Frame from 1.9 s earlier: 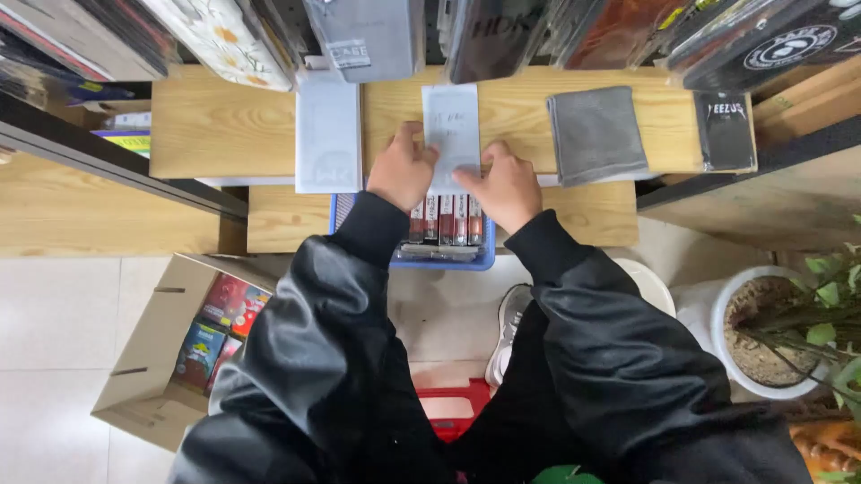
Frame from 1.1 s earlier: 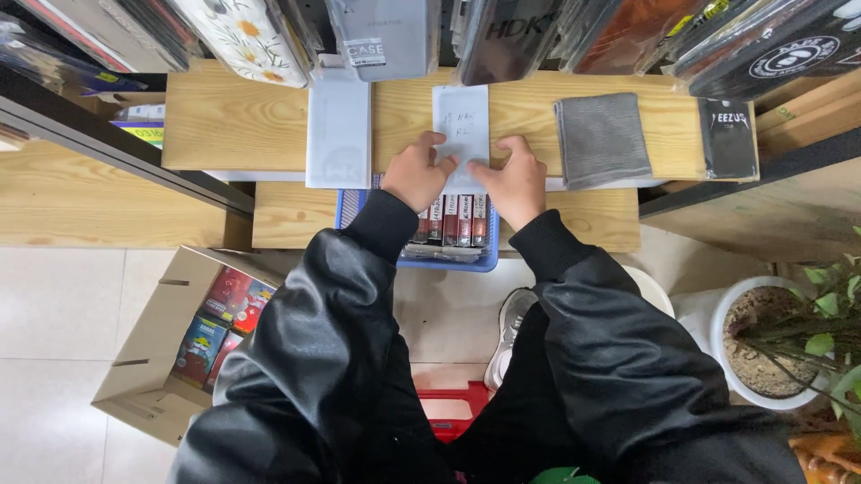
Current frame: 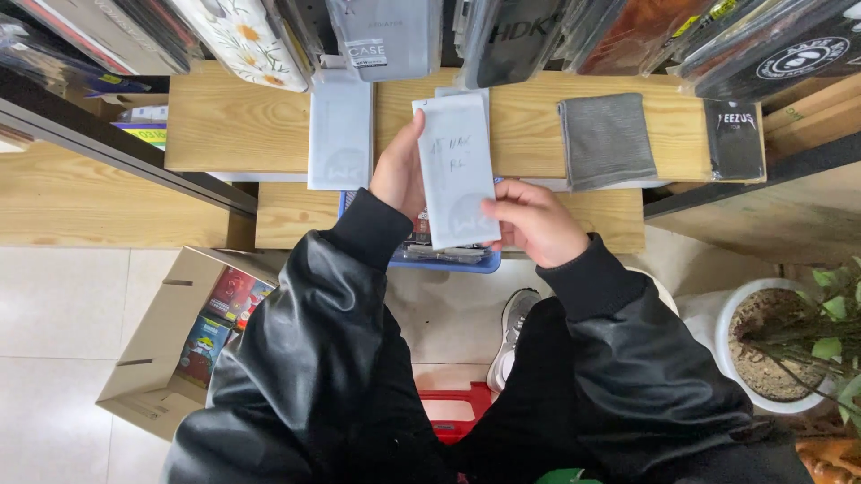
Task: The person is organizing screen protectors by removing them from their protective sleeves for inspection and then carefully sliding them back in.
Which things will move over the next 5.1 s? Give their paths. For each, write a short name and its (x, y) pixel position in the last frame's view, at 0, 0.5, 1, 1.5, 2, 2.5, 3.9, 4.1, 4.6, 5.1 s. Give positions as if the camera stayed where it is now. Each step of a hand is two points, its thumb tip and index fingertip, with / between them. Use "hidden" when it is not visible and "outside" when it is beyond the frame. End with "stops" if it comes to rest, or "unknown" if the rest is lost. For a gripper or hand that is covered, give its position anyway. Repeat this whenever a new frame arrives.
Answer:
white sleeve with handwriting: (456, 171) (448, 204) (465, 240) (454, 240) (454, 230) (491, 301) (506, 334) (505, 328) (488, 298) (470, 277)
black screen protector with wing logo: hidden hidden hidden (460, 167) (461, 149) (521, 223) (581, 193) (592, 186) (496, 275) (474, 278)
left hand: (441, 93)/(452, 102) (403, 149)/(477, 125) (428, 193)/(503, 165) (420, 205)/(502, 211) (423, 203)/(501, 222) (474, 258)/(539, 281) (507, 289)/(562, 307) (500, 275)/(560, 287) (465, 228)/(542, 266) (434, 210)/(517, 235)
right hand: (479, 205)/(478, 208) (495, 316)/(441, 288) (456, 303)/(472, 325) (448, 295)/(450, 307) (453, 277)/(447, 267) (572, 245)/(492, 182) (681, 128)/(604, 109) (692, 125)/(619, 106) (568, 176)/(499, 176) (541, 211)/(498, 156)

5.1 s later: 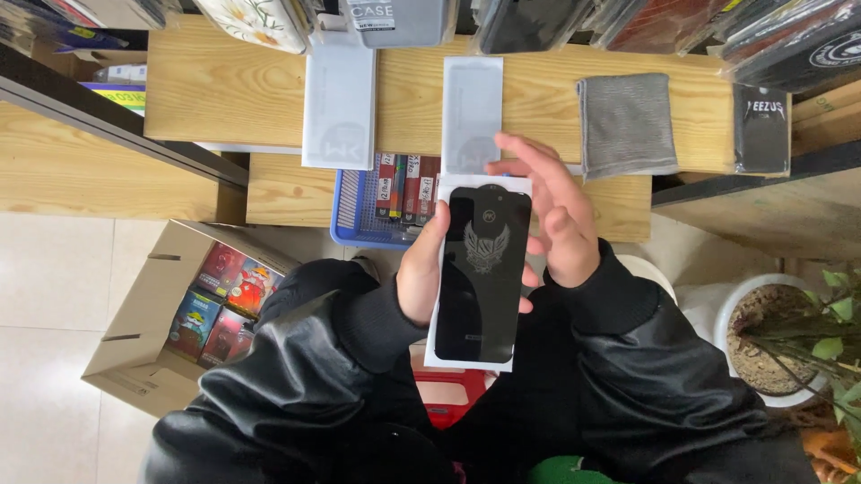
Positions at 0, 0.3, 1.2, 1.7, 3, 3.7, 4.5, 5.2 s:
white sleeve with handwriting: (478, 273) (465, 255) (413, 214) (447, 242) (452, 244) (453, 251) (449, 245) (460, 260)
black screen protector with wing logo: (482, 274) (470, 256) (419, 215) (451, 246) (454, 248) (459, 256) (450, 244) (469, 262)
left hand: (442, 198)/(530, 230) (427, 190)/(506, 196) (360, 148)/(460, 168) (413, 171)/(480, 162) (414, 178)/(489, 173) (433, 186)/(508, 220) (414, 175)/(485, 175) (452, 200)/(484, 178)
right hand: (563, 207)/(515, 140) (514, 249)/(491, 162) (460, 374)/(402, 314) (486, 287)/(438, 225) (465, 309)/(422, 242) (508, 249)/(497, 159) (455, 322)/(412, 252) (494, 258)/(473, 173)

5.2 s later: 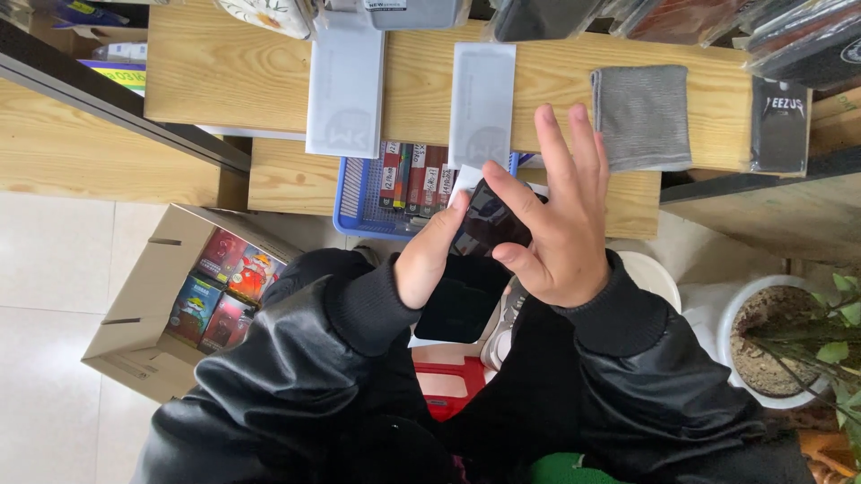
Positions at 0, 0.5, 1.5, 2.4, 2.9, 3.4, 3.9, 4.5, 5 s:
white sleeve with handwriting: (468, 255) (462, 247) (452, 225) (397, 186) (394, 190) (406, 193) (394, 193) (403, 195) (406, 196)
black screen protector with wing logo: (478, 258) (471, 247) (459, 226) (389, 179) (391, 178) (404, 181) (388, 183) (400, 185) (419, 188)
left hand: (462, 193)/(495, 171) (447, 184)/(506, 172) (412, 159)/(485, 163) (316, 128)/(420, 119) (313, 130)/(355, 95) (329, 132)/(359, 90) (310, 134)/(360, 93) (326, 134)/(366, 99) (369, 135)/(382, 101)
right hand: (505, 255)/(486, 166) (513, 235)/(512, 141) (511, 258)/(509, 154) (498, 318)/(455, 227) (488, 344)/(442, 269) (484, 340)/(434, 272) (506, 324)/(465, 245) (495, 341)/(451, 264) (490, 348)/(439, 280)

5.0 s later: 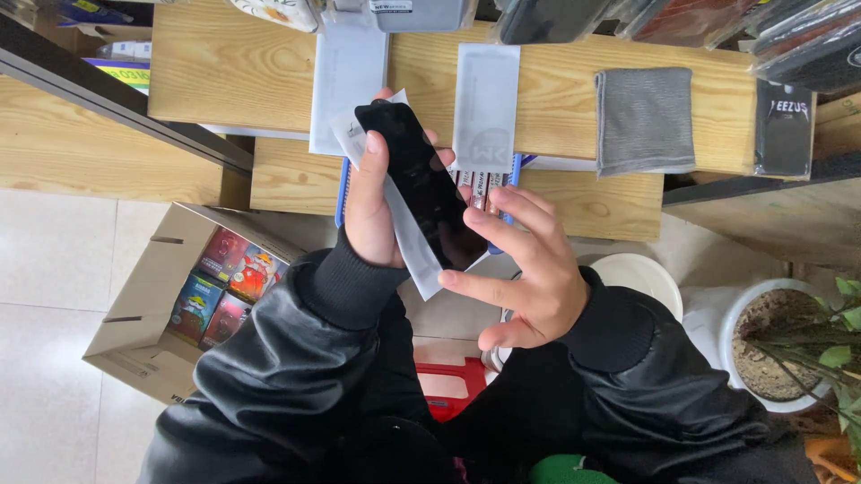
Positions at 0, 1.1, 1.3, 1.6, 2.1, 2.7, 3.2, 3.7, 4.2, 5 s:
white sleeve with handwriting: (409, 195) (465, 211) (470, 204) (469, 202) (453, 201) (453, 202) (455, 204) stops
black screen protector with wing logo: (422, 187) (481, 222) (493, 213) (498, 219) (559, 206) (563, 226) (561, 225) (559, 216) stops
left hand: (373, 134)/(386, 100) (519, 251)/(489, 138) (516, 243)/(486, 140) (500, 216)/(487, 133) (464, 175)/(481, 150) (467, 174)/(485, 149) (469, 174)/(485, 151) (470, 176)/(487, 156) stops
right hand: (492, 348)/(442, 279) (512, 236)/(530, 151) (491, 234)/(519, 141) (521, 214)/(519, 140) (635, 154)/(530, 152) (648, 184)/(535, 173) (636, 172)/(535, 164) (635, 160)/(536, 161) (632, 156)/(525, 164) (635, 171)/(532, 154)

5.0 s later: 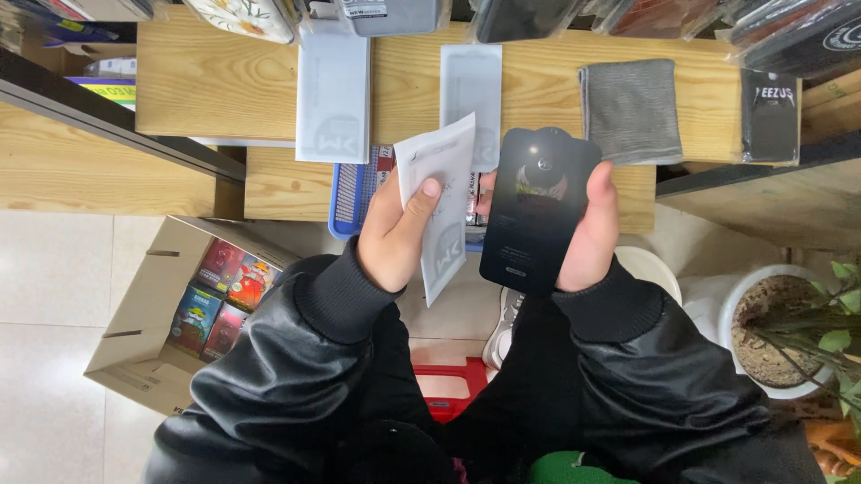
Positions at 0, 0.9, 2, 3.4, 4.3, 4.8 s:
white sleeve with handwriting: (440, 206) (449, 214) (450, 219) stops
left hand: (447, 175)/(464, 158) (444, 192)/(442, 164) (440, 195)/(445, 160) stops
right hand: (612, 163)/(511, 151) (595, 181)/(508, 160) (591, 166)/(500, 164) (582, 173)/(494, 175) stops

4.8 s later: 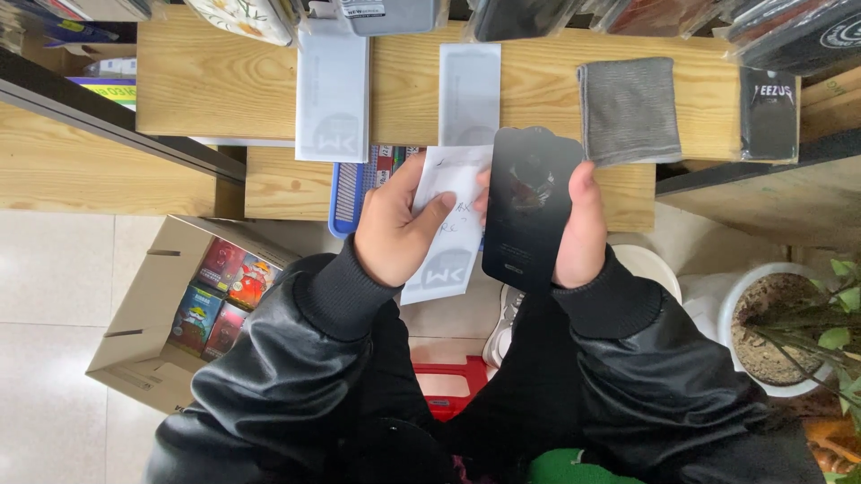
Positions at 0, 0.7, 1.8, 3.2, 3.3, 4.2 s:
black screen protector with wing logo: (533, 210) (532, 210) (534, 209) (546, 203) stops
left hand: (442, 192)/(448, 156) (443, 194)/(450, 157) (446, 194)/(451, 160) (455, 211)/(470, 192) (457, 208)/(475, 190) (466, 206)/(468, 196)
right hand: (582, 166)/(492, 168) (580, 168)/(494, 166) (588, 163)/(493, 173) (616, 176)/(511, 161) (614, 186)/(500, 173) (627, 165)/(519, 155)

